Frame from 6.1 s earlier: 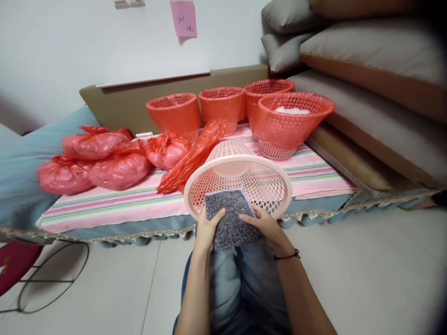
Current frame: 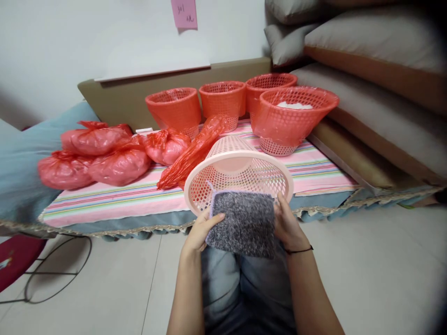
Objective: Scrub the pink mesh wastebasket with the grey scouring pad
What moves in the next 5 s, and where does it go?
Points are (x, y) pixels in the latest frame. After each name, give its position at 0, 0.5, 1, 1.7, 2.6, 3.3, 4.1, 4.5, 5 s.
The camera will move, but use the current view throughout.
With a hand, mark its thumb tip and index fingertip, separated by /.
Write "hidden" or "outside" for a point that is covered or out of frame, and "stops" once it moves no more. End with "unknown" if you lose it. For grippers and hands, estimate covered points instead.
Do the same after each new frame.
grey scouring pad: (242, 223) (236, 216) (232, 220) (234, 211) (235, 211) (237, 237) (233, 262) stops
left hand: (227, 214)/(227, 206) (218, 213)/(217, 201) (210, 213)/(211, 209) (227, 217)/(218, 213) (221, 205)/(225, 199) (196, 233)/(202, 231) (213, 259)/(210, 264) (219, 258)/(217, 260) (218, 258)/(219, 258)
right hand: (269, 196)/(253, 203) (250, 211)/(245, 200) (252, 214)/(249, 212) (248, 202)/(250, 192) (243, 202)/(247, 202) (269, 216)/(264, 212) (259, 250)/(256, 242) stops

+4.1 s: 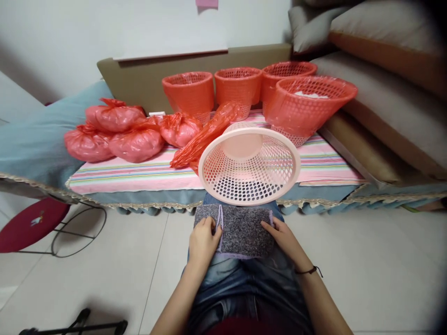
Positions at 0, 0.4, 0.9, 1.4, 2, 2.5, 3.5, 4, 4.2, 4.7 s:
grey scouring pad: (236, 230) (236, 230) (237, 230) (238, 230) (217, 232) (213, 230) (240, 178) (247, 188) (252, 202) (239, 182)
left hand: (218, 226)/(216, 230) (224, 226)/(222, 228) (223, 226)/(224, 226) (231, 229)/(231, 209) (200, 212)/(214, 216) (203, 220)/(198, 223) (239, 170)/(237, 164) (234, 173)/(234, 171) (239, 182)/(242, 183) (228, 171)/(227, 169)
right hand: (261, 221)/(258, 217) (260, 221)/(258, 218) (261, 220)/(258, 220) (264, 217)/(258, 213) (217, 216)/(211, 210) (224, 225)/(229, 214) (245, 176)/(248, 165) (251, 174)/(247, 167) (250, 182)/(241, 174) (254, 184)/(255, 185)

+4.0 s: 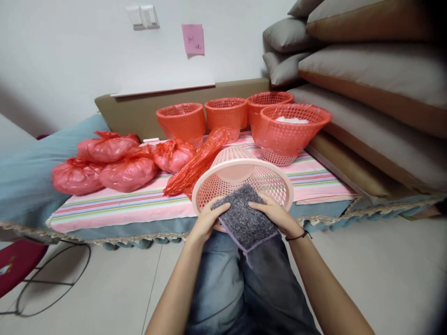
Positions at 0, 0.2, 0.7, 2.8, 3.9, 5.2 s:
grey scouring pad: (244, 218) (252, 235) (236, 212) (246, 228) (235, 206) (235, 222)
left hand: (230, 203)/(230, 199) (236, 214)/(239, 213) (224, 201)/(223, 198) (224, 221)/(225, 214) (239, 212)/(227, 198) (232, 198)/(228, 197)
right hand: (247, 203)/(242, 195) (247, 213)/(237, 203) (252, 213)/(253, 214) unknown

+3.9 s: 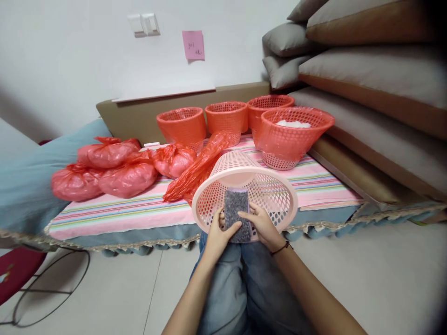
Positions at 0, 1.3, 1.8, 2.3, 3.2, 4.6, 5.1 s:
grey scouring pad: (237, 214) (237, 231) (234, 185) (232, 172) hidden (242, 199) (240, 215)
pink mesh wastebasket: (244, 188) (244, 188) (244, 194) (251, 183) (252, 177) (255, 178) (254, 191)
left hand: (241, 221)/(228, 205) (234, 207)/(230, 205) (217, 192)/(216, 174) (238, 146)/(243, 141) (243, 143)/(248, 144) (245, 147)/(248, 148) (248, 164)/(255, 158)
right hand: (237, 212)/(235, 202) (226, 237)/(223, 212) (235, 189)/(231, 186) (227, 172)/(229, 166) unknown

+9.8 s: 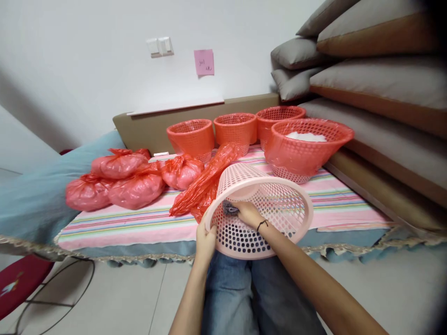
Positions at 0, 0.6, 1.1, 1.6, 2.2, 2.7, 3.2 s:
grey scouring pad: (230, 207) (260, 252) (251, 235) (240, 218) (232, 204) (240, 255) (279, 247)
left hand: (216, 225)/(216, 208) (216, 219)/(220, 205) (216, 220)/(206, 200) (216, 227)/(216, 207) (216, 225)/(217, 205) (214, 221)/(218, 206) (215, 214)/(227, 196)
right hand: (238, 211)/(229, 205) (254, 263)/(244, 262) (269, 234)/(245, 224) (226, 201)/(226, 194) (228, 205)/(228, 200) (248, 255)/(234, 250) (267, 264)/(262, 260)

